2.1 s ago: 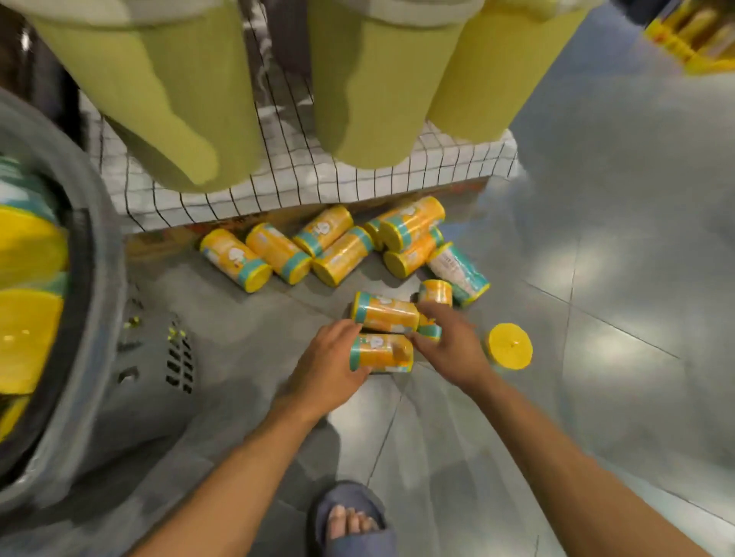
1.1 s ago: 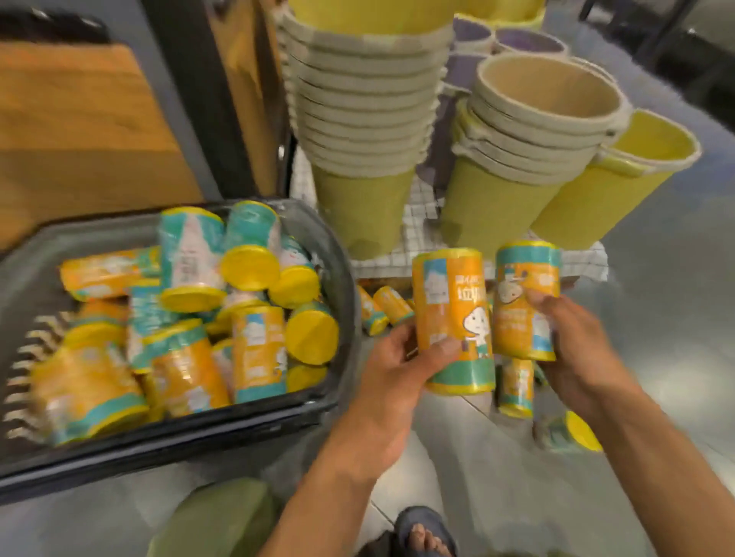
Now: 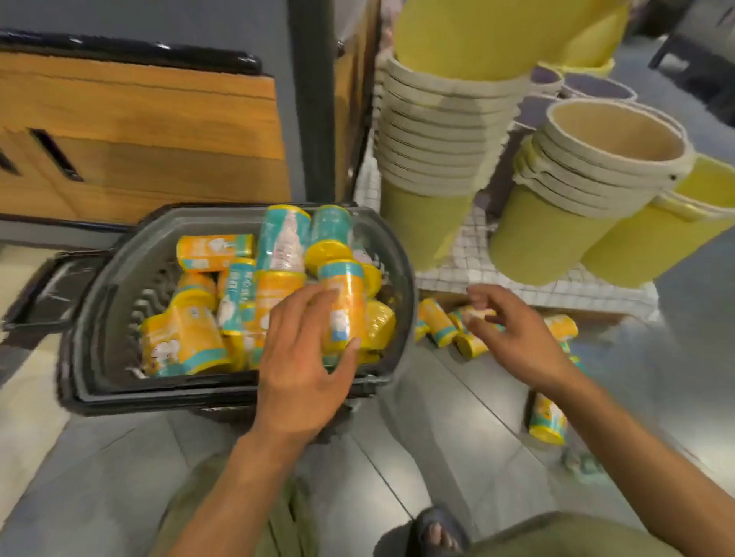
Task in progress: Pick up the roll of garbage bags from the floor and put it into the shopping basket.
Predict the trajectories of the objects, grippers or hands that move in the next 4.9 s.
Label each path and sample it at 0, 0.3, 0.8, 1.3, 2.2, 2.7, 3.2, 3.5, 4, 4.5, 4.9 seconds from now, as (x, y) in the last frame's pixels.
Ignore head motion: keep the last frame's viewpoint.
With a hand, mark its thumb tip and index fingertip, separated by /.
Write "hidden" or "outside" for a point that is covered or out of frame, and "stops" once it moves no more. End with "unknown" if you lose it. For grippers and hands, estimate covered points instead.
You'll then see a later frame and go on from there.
orange garbage bag roll: (436, 322) (436, 322) (441, 321) (447, 359) (221, 259) (160, 293) (149, 297) stops
orange garbage bag roll: (549, 418) (549, 418) (551, 404) (533, 409) (348, 244) (204, 271) stops
orange garbage bag roll: (412, 316) (412, 316) (412, 316) (412, 316) (412, 316) (412, 316) (412, 316) (412, 316) (412, 322) (443, 328) (456, 226)
orange garbage bag roll: (488, 340) (488, 340) (488, 340) (488, 340) (488, 340) (488, 340) (488, 340) (488, 340) (485, 349) (514, 335) (545, 223)
left hand: (353, 336)/(330, 294) (497, 369)/(484, 324) (462, 345)/(446, 317) (463, 389)/(451, 344) (244, 309)/(223, 226) (188, 297)/(159, 245) (493, 287)/(457, 228) (467, 318)/(441, 289) (422, 334)/(408, 325) (457, 346)/(438, 331) (465, 272)/(426, 222)
right hand: (465, 321)/(464, 297) (558, 397)/(573, 378) (535, 409)/(560, 402) (520, 409)/(544, 404) (329, 229)/(336, 229) (291, 240)/(301, 226) (543, 304)/(549, 298) (497, 335)/(508, 332) (479, 347)/(487, 350) (511, 337)/(516, 327) (535, 233)/(523, 227)

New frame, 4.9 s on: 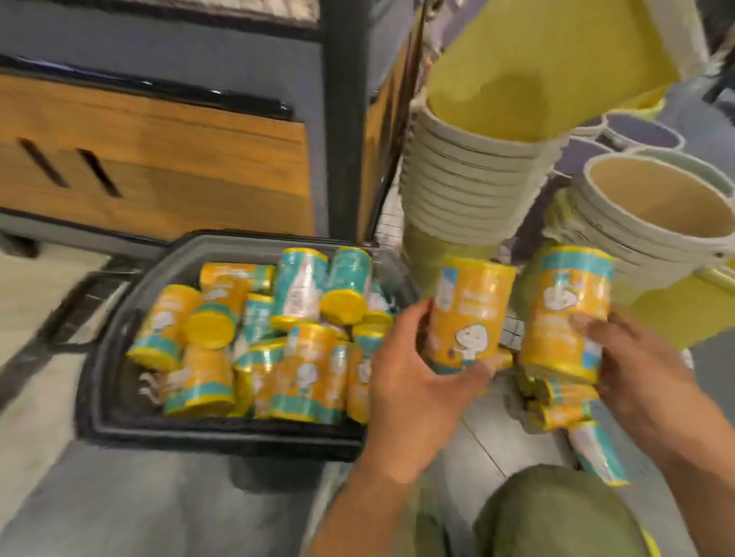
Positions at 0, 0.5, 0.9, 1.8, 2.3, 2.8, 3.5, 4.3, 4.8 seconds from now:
orange garbage bag roll: (469, 315) (206, 355) (183, 356) (188, 366) stops
orange garbage bag roll: (567, 314) (307, 352) (234, 364) stops
orange garbage bag roll: (485, 362) (485, 362) (485, 362) (485, 362) (485, 362) (490, 361) (439, 281) (215, 267) (208, 270)
orange garbage bag roll: (568, 392) (568, 392) (568, 392) (568, 392) (568, 392) (558, 384) (484, 280) (256, 267) (252, 271)
left hand: (473, 367)/(437, 307) (226, 389)/(200, 368) (197, 384)/(175, 364) (442, 395)/(427, 341) (499, 376)/(485, 350) (486, 381)/(475, 361) (451, 311)/(423, 283) (228, 278)/(209, 274) (376, 280)/(359, 246)
right hand: (554, 329)/(543, 312) (284, 358)/(310, 353) (208, 374)/(259, 346) (534, 379)/(560, 351) (568, 399)/(592, 398) (552, 373)/(563, 393) (478, 286)/(486, 270) (240, 260)/(283, 236) (543, 306)/(555, 287)

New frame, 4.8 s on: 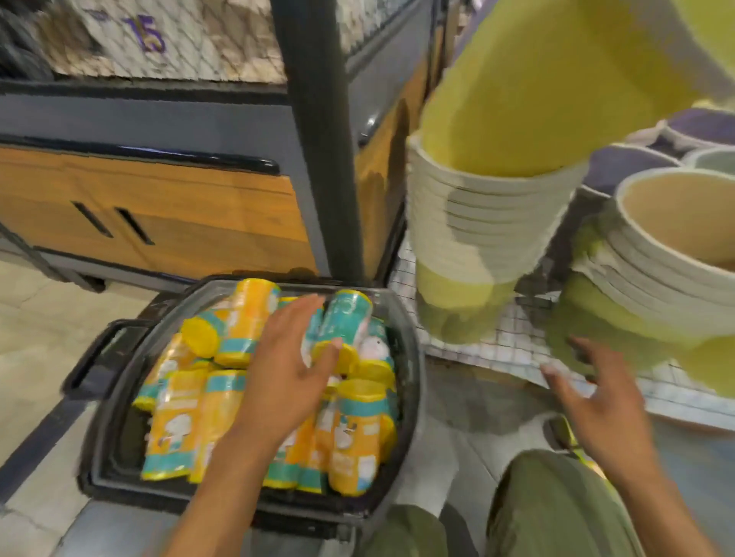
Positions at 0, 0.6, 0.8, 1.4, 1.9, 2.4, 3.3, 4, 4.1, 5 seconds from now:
orange garbage bag roll: (583, 424) (583, 424) (595, 430) (555, 411) (326, 326) (328, 392) (326, 426) stops
orange garbage bag roll: hidden (609, 463) (607, 461) (623, 442) (396, 337) (383, 346) stops
teal garbage bag roll: (662, 535) (662, 535) (662, 535) (662, 535) (662, 535) (662, 535) (662, 535) (656, 538) (660, 542) (361, 399)
teal garbage bag roll: outside outside outside outside outside outside outside outside outside (598, 461)
left hand: (351, 343)/(337, 305) (578, 432)/(569, 405) (591, 441)/(577, 414) (561, 429)/(541, 410) (335, 351)/(301, 332) (346, 426)/(307, 371) (512, 442)/(494, 377) (629, 552)/(666, 526) (626, 537)/(669, 525) (361, 422)/(349, 385)
right hand: (556, 368)/(575, 343) (594, 473)/(640, 461) (586, 468)/(646, 459) (605, 459)/(659, 419) (399, 385)/(411, 292) (387, 382)/(379, 325) (585, 421)/(597, 376) outside outside (593, 430)/(578, 408)

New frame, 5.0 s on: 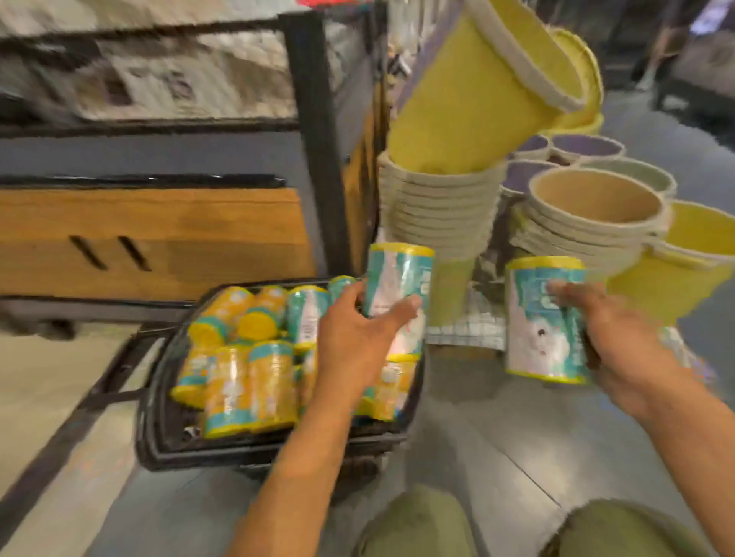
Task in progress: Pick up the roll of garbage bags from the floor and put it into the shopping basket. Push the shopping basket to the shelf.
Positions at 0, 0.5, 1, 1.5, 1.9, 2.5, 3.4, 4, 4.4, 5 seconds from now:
teal garbage bag roll: (397, 301) (255, 302) (282, 299) stops
teal garbage bag roll: (547, 319) (326, 295) (321, 312) stops
black shopping basket: (281, 373) (281, 373) (281, 373) (281, 373) (284, 411) (281, 435) (289, 436) (297, 401) outside outside
left hand: (405, 303)/(385, 299) (262, 279)/(256, 299) (276, 286)/(265, 275) (199, 330)/(199, 319) (193, 354)/(174, 339) (182, 364)/(170, 357) (185, 331)/(172, 357) outside unknown
right hand: (538, 291)/(529, 290) (309, 263)/(331, 279) (314, 308)/(336, 295) (411, 314)/(416, 303) (412, 336)/(419, 320) (403, 346)/(412, 332) (412, 327)/(408, 343) (433, 215)/(428, 227) outside outside

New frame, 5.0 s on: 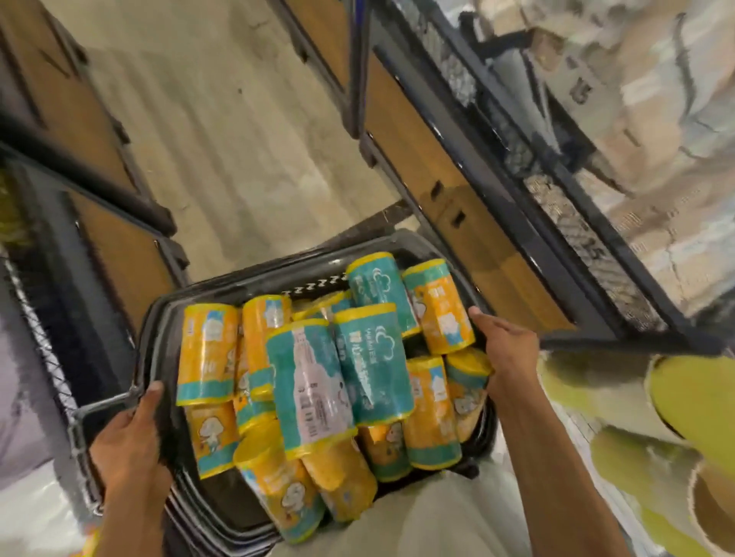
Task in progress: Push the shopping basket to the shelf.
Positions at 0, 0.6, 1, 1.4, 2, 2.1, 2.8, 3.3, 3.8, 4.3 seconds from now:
black shopping basket: (319, 396) (218, 160) (162, 44) outside outside outside outside outside outside outside
left hand: (155, 378)/(164, 402) (26, 163)/(50, 200) outside outside outside outside outside outside outside outside
right hand: (462, 301)/(464, 310) (311, 50)/(322, 49) outside outside outside outside outside outside outside outside

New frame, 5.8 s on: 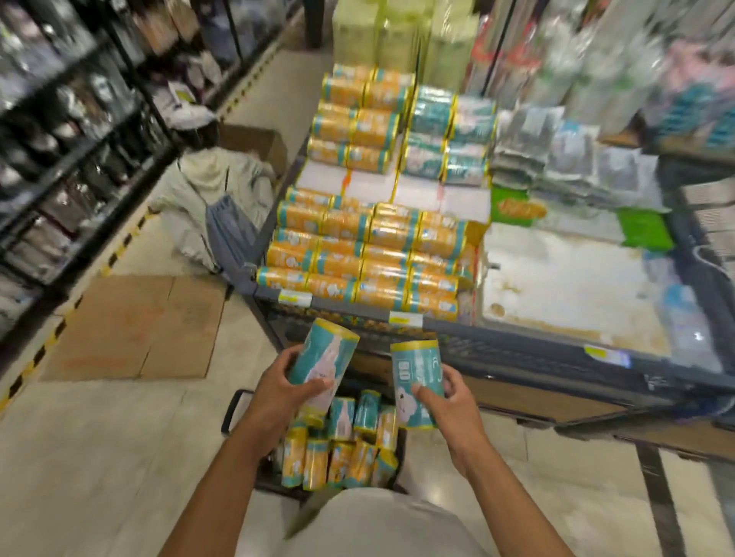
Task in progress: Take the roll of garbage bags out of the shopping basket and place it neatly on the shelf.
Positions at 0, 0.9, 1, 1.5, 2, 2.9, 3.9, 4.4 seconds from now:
teal garbage bag roll: (322, 365) (418, 186) (418, 186) (417, 198) (417, 198) hidden hidden hidden
teal garbage bag roll: (417, 382) (469, 207) (464, 209) (454, 218) (455, 216) hidden hidden hidden
teal garbage bag roll: (341, 418) (341, 418) (341, 418) (341, 418) (341, 418) (341, 418) (359, 420) (325, 455)
left hand: (331, 377)/(315, 348) (419, 188)/(414, 161) (418, 187)/(417, 162) (419, 188)/(421, 164) (420, 184)/(419, 164) (323, 447)/(306, 436) (351, 419)/(329, 418) (326, 441)/(294, 435)
right hand: (414, 383)/(429, 364) (473, 198)/(480, 173) (469, 197)/(471, 175) (465, 198)/(466, 176) (465, 197)/(464, 174) (357, 418)/(353, 401) (379, 413)/(361, 396) (365, 410)/(365, 385)

